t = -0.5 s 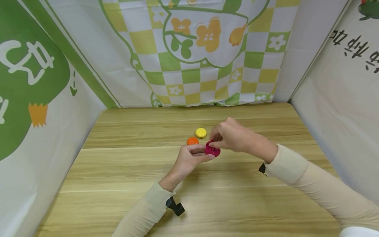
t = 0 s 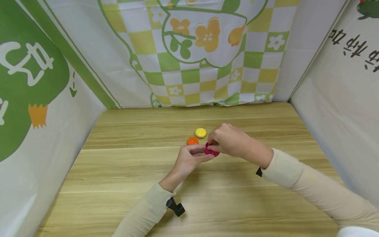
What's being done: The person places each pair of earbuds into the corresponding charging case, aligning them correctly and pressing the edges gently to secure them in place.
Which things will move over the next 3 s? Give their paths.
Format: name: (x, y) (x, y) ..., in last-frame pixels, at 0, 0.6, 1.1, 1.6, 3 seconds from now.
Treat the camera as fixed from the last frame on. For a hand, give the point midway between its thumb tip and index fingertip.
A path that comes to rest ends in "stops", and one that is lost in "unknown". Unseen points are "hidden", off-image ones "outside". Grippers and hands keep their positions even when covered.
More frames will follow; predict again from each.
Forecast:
magenta earbud charging case: (212, 151) (212, 150) (211, 147) (211, 146) (215, 143)
right hand: (204, 148) (205, 147) (210, 138) (208, 139) (214, 143)

